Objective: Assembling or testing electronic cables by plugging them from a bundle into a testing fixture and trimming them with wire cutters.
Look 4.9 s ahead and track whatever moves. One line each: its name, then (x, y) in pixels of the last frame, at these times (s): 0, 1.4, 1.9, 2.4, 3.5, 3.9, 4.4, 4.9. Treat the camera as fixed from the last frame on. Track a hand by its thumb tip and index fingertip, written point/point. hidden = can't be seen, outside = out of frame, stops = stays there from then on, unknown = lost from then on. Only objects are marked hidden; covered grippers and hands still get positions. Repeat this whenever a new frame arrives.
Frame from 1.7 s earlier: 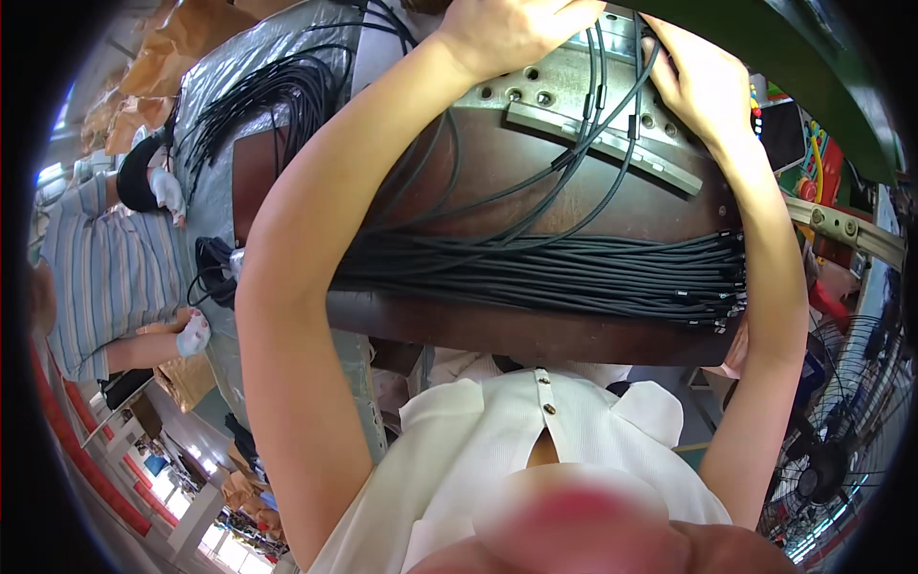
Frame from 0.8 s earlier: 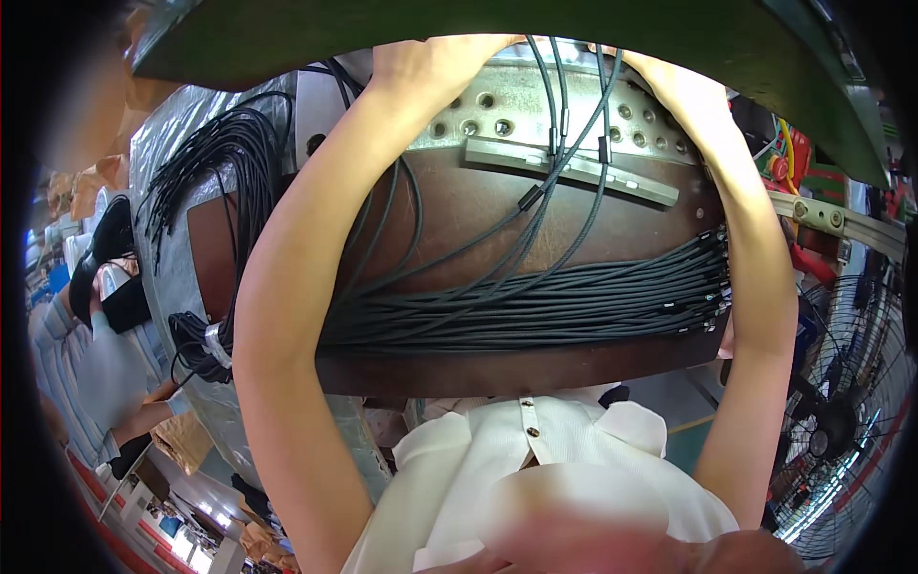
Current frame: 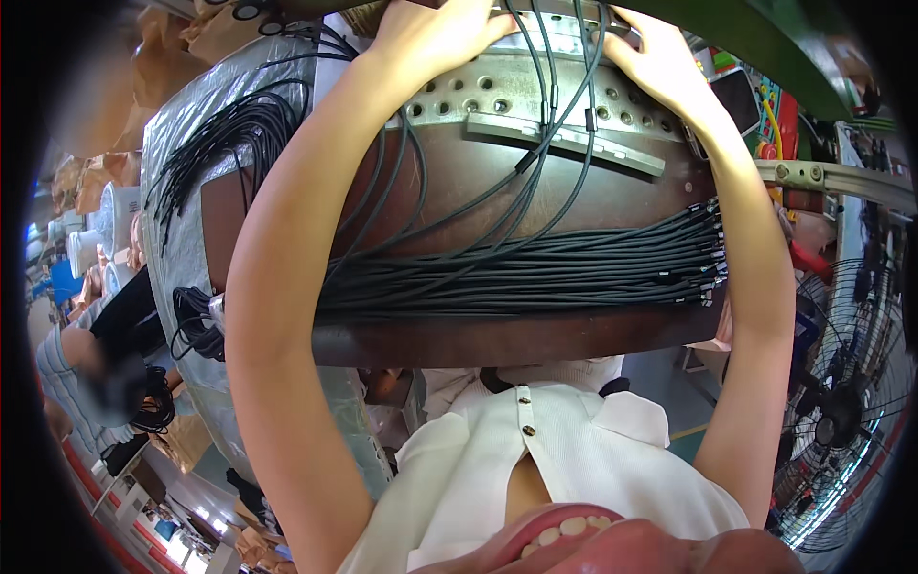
slotted metal fixture bar: (564, 143) (564, 143) (564, 143) (564, 143) (544, 115) (562, 152) (616, 163) (616, 163)
left hand: outside (512, 15)/outside (464, 159)/(462, 102) (394, 343)/(388, 334) (583, 334)/(587, 249) (339, 268)/(339, 236) (367, 317)/(361, 282) (734, 319)/(709, 339)
right hand: (603, 29)/(614, 19) (704, 313)/(733, 293) (652, 331)/(660, 326) (655, 322)/(662, 314) (598, 145)/(601, 103) (619, 159)/(621, 135) (671, 287)/(683, 260) (588, 285)/(588, 252)

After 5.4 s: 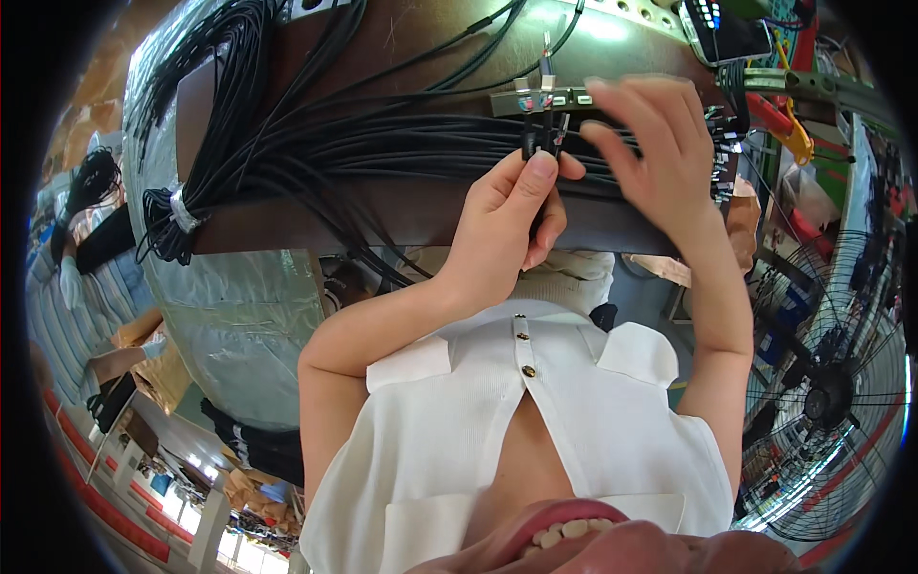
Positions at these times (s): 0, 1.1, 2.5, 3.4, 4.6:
slotted metal fixture bar: (571, 99) (578, 99) (589, 101) stops
bunch of four black cables: (495, 39) (495, 39) (495, 39) (517, 17) outside
bunch of four black cables: (541, 151) (547, 166) (609, 191) (619, 183) (610, 192)
left hand: (547, 154)/(585, 177) (548, 174)/(571, 179) (535, 75)/(575, 146) (501, 31)/(516, 75) (319, 21)/(329, 47)
right hand: (587, 129)/(580, 92) (580, 93)/(570, 99) (640, 107)/(639, 94) (659, 117)/(656, 101) (601, 1)/outside

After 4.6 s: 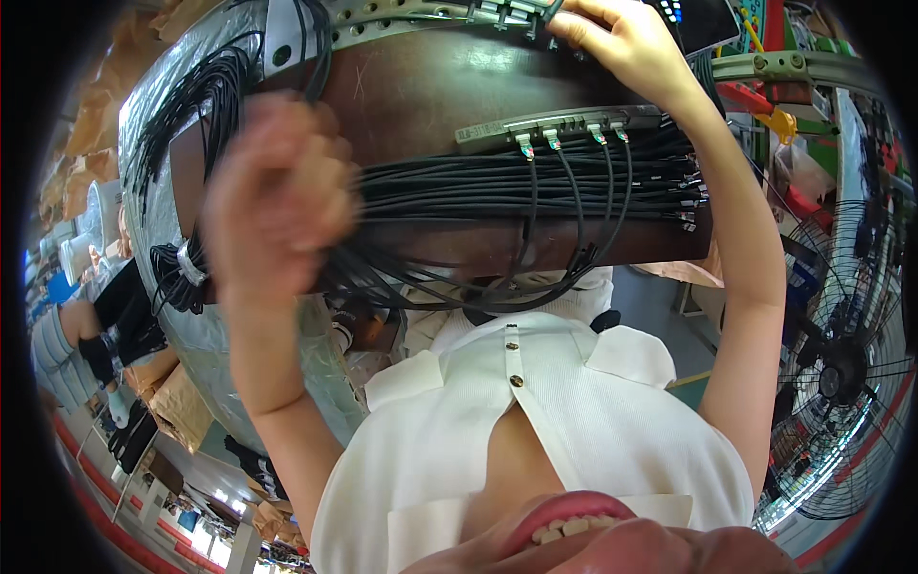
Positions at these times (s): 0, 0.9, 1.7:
slotted metal fixture bar: (556, 126) (539, 105) outside
slotted metal fixture bar: (514, 10) (507, 31) (507, 31)
bunch of four black cables: (578, 222) (571, 200) (496, 24)
left hand: (281, 101)/(294, 128) (460, 94)/(463, 75) outside
right hand: (552, 20)/(554, 17) (576, 106)/(566, 84) outside

